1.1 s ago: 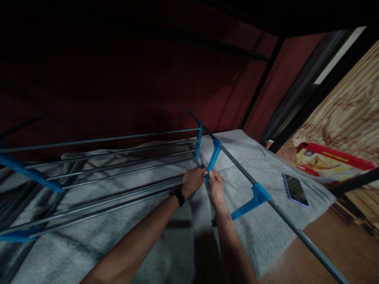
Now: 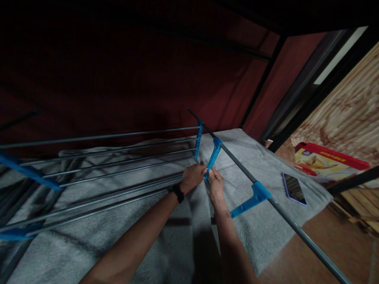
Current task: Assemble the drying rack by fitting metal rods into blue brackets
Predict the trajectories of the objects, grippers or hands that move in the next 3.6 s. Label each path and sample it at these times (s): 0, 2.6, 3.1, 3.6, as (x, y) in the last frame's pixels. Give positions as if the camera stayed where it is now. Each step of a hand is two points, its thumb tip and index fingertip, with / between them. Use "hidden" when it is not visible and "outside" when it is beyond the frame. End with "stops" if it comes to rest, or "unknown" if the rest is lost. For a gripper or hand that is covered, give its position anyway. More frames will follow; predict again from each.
drying rack frame with blue brackets: (141, 189) (142, 198) (139, 200) (144, 203)
left hand: (205, 171)/(207, 171) (18, 254)/(2, 235) (18, 254)/(6, 235) outside
right hand: (209, 170)/(207, 168) (213, 174)/(213, 175) (213, 174)/(213, 175) (181, 244)/(181, 223)

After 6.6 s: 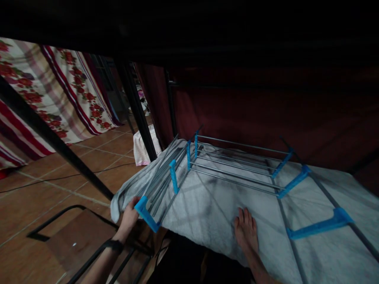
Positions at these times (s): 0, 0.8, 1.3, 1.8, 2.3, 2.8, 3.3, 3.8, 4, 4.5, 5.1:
grey metal rod: (155, 175) (215, 180) (234, 210) (233, 221) (224, 223) (224, 204) (226, 184) (243, 178) (243, 177) (240, 172) (241, 173)
left hand: (143, 197)/(142, 202) (176, 240)/(178, 254) (185, 261)/(181, 272) (180, 268)/(182, 278) (193, 236)/(191, 237) (194, 200)/(199, 201) (202, 183)/(204, 183) (192, 175)/(192, 169) (188, 168)/(185, 161) (189, 158)/(189, 151) (189, 159)/(190, 154)
right hand: (239, 223)/(239, 211) (243, 213)/(240, 208) (249, 193)/(242, 194) (249, 202)/(245, 209) (251, 210)/(248, 210) (241, 209)/(237, 210) (220, 187)/(216, 183) (222, 170)/(221, 168) (220, 167)/(221, 169) (217, 165)/(218, 167) (217, 165)/(217, 167)

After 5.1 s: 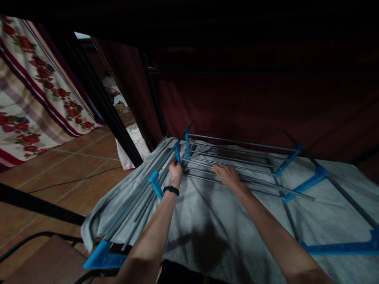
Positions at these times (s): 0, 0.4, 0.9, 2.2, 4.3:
grey metal rod: (243, 177) (244, 177) (244, 172) (233, 169) (222, 165)
drying rack frame with blue brackets: (232, 180) (233, 180) (233, 181) (233, 181) (223, 177)
left hand: (179, 164)/(181, 157) (180, 163)/(181, 157) (179, 166)/(179, 156) (268, 176)/(275, 173) (297, 184)/(298, 185)
right hand: (213, 170)/(214, 171) (213, 170)/(213, 171) (213, 167)/(212, 168) (234, 184)/(230, 182) (305, 186)/(295, 179)

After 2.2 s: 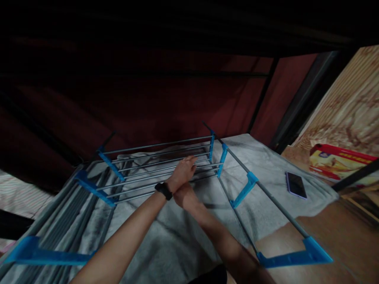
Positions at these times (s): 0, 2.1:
grey metal rod: (166, 175) (158, 174)
left hand: (196, 167)/(201, 162) (218, 164)/(220, 163)
right hand: (170, 190)/(166, 189) (223, 162)/(218, 160)

